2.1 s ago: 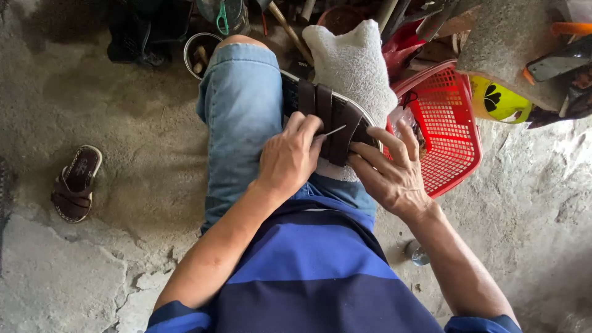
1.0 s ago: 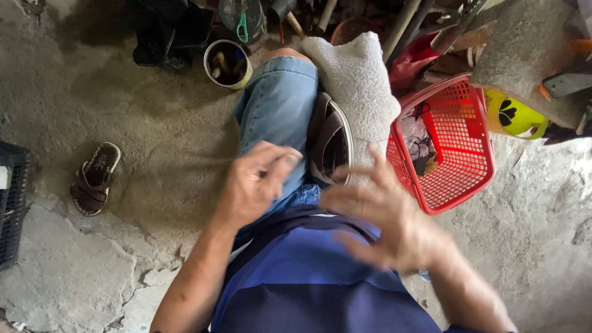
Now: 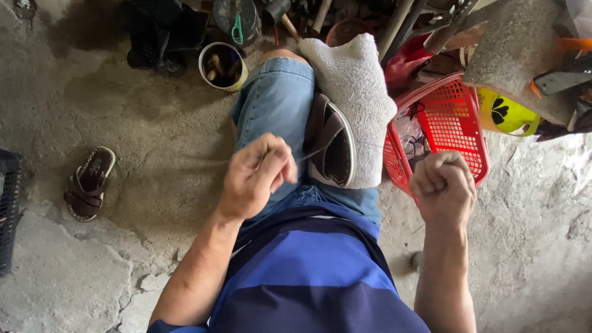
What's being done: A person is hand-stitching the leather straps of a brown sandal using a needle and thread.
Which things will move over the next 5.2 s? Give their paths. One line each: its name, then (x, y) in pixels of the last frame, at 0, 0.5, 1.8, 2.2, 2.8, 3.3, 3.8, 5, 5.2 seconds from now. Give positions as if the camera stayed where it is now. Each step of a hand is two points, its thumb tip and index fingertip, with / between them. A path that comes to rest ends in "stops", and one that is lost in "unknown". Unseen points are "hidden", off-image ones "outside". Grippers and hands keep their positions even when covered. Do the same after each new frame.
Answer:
brown leather sandal: (330, 141) (330, 138) (345, 128) (348, 133) (360, 131) (357, 133) (353, 134) (344, 130) (346, 124)
stitching awl needle: (303, 158) (322, 166) (371, 160) (372, 141) (391, 149) (390, 147) (389, 146) hidden hidden
left hand: (286, 149)/(286, 178) (318, 163)/(326, 157) (348, 184)/(364, 164) (348, 160)/(366, 143) (369, 166)/(387, 152) (367, 173)/(388, 149) (368, 170)/(386, 149) (324, 152)/(343, 135) (329, 150)/(349, 133)
right hand: (438, 170)/(437, 171) (328, 191)/(351, 125) (376, 172)/(370, 194) (377, 172)/(373, 193) (397, 158)/(382, 194) (392, 159)/(379, 191) (388, 161)/(378, 189) (346, 158)/(353, 152) (348, 154)/(354, 145)

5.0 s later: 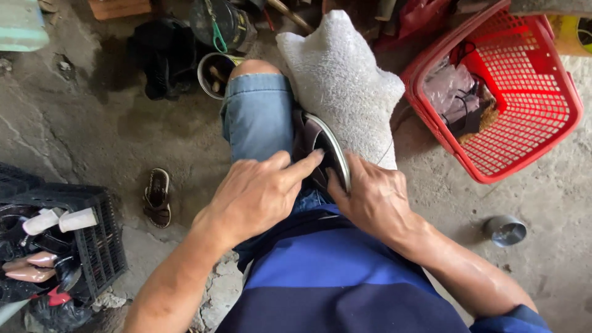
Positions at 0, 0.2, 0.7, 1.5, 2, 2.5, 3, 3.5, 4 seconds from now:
brown leather sandal: (319, 146) (320, 139) (324, 145) (292, 175) (292, 175) (292, 175) (292, 175) (323, 159) (326, 160)
stitching awl needle: hidden hidden hidden (299, 160) (300, 162) (229, 189) (268, 180) (292, 172) (299, 171)
left hand: (299, 177)/(321, 151) (306, 172)/(328, 146) (311, 160)/(336, 145) (295, 170)/(289, 167) (298, 173)/(289, 164) (251, 197)/(220, 201) (258, 185)/(257, 206) (274, 172)/(284, 197) (305, 180)/(303, 173)
right hand: (332, 172)/(341, 163) (335, 167)/(340, 156) (332, 174)/(351, 167) (335, 173)/(335, 166) (323, 177)/(317, 156) (326, 179)/(314, 174) (340, 246)/(328, 250) (343, 183)/(356, 179) (350, 179)/(363, 182)

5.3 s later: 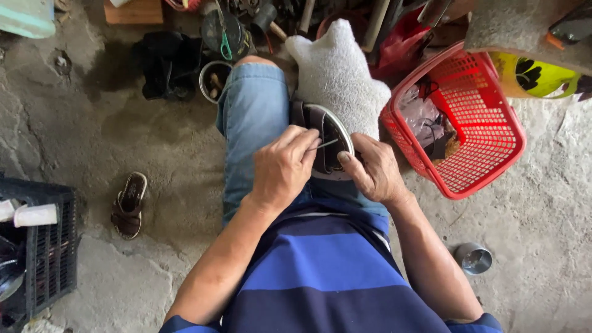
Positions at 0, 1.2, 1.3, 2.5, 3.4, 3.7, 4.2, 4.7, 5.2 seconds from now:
brown leather sandal: (324, 135) (300, 137) (300, 137) (314, 135) (322, 128) (319, 127) stops
stitching awl needle: (322, 145) hidden hidden (325, 153) (266, 154) (357, 140) (349, 132) (356, 134) (353, 127)
left hand: (317, 141)/(318, 137) (270, 137)/(271, 157) (269, 138)/(268, 148) (318, 157)/(330, 148) (270, 162)/(275, 138) (334, 167)/(351, 147) (329, 159)/(342, 136) (332, 161)/(350, 139) (333, 158)/(347, 130)
right hand: (343, 155)/(351, 160) (395, 131)/(396, 132) (387, 130)/(388, 130) (329, 173)/(351, 170) (379, 135)/(365, 163) (374, 138)/(377, 167) (378, 131)/(374, 162) stops

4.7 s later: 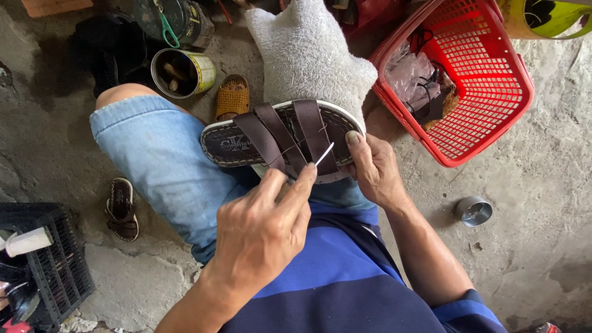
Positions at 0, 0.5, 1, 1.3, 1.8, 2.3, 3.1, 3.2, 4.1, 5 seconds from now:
brown leather sandal: (283, 137) (282, 135) (282, 135) (283, 137) (289, 140) (289, 135) (266, 158) stops
stitching awl needle: (321, 157) (320, 141) (319, 141) (317, 142) (288, 147) (276, 150) (258, 156) (263, 152) (250, 163) (228, 182)
left hand: (297, 192)/(314, 166) (301, 180)/(312, 148) (303, 182)/(311, 148) (298, 180)/(310, 147) (264, 183)/(283, 148) (278, 167)/(297, 136) (237, 170)/(252, 163) (246, 169)/(256, 164) (259, 172)/(240, 176) (208, 189)/(210, 212)
right hand: (352, 135)/(352, 165) (352, 134)/(352, 165) (352, 134)/(352, 165) (332, 149)/(340, 161) (305, 166)/(323, 164) (304, 161)/(315, 153) (356, 132)/(360, 119) (318, 144)/(318, 127) (283, 176)/(271, 151) (310, 237)/(296, 229)

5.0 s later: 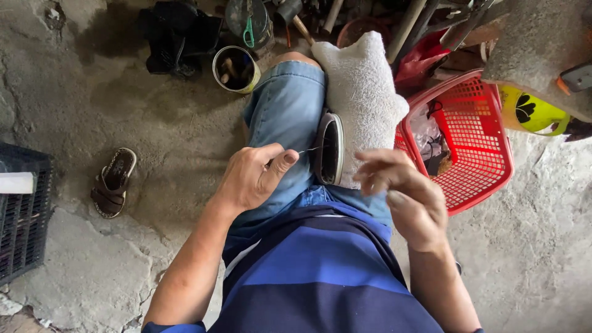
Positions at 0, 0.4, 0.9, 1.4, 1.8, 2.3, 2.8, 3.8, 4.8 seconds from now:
brown leather sandal: (328, 148) (340, 146) (350, 144) (350, 141) (352, 144) (356, 145) (351, 146) (355, 145) (346, 145)
stitching awl needle: (303, 152) (312, 145) (334, 148) (356, 175) (352, 154) (340, 153) (317, 183) (326, 195) (367, 170)
left hand: (292, 150)/(270, 178) (301, 133)/(298, 172) (332, 151)/(335, 148) (362, 181)/(359, 180) (351, 142)/(353, 133) (350, 149)/(348, 150) (344, 188)/(344, 188) (357, 193)/(357, 193) (341, 193)/(347, 175)
right hand: (388, 199)/(370, 194) (348, 169)/(357, 154) (373, 164)/(369, 162) (376, 163)/(370, 161) (379, 162)/(371, 159) (380, 162)/(372, 158) (376, 172)/(378, 157) (380, 171)/(387, 146) (392, 167)/(390, 176)

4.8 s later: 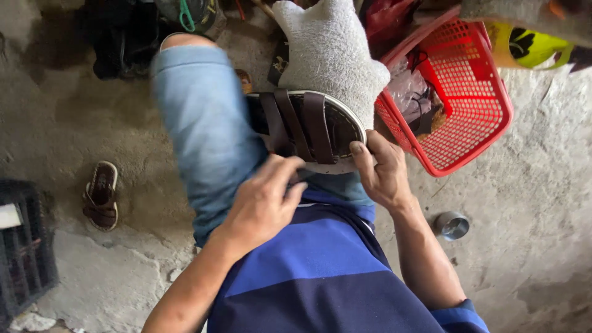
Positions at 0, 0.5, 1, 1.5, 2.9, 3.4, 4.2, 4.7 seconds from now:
brown leather sandal: (305, 128) (301, 127) (304, 125) (305, 126) (302, 119) (277, 131) stops
stitching awl needle: (319, 159) (340, 141) (342, 127) (343, 128) hidden (262, 135) stops
left hand: (302, 185)/(305, 164) (312, 170)/(332, 147) (319, 159)/(335, 132) (318, 162)/(336, 133) (286, 135)/(310, 120) (252, 142)/(263, 129) (253, 136)/(252, 140) (252, 142)/(254, 140)
right hand: (358, 145)/(359, 154) (372, 124)/(370, 149) (374, 127)/(372, 149) (354, 137)/(346, 131) (311, 142)/(328, 142) (337, 131)/(334, 128) (353, 128)/(357, 113) (304, 145)/(301, 139)

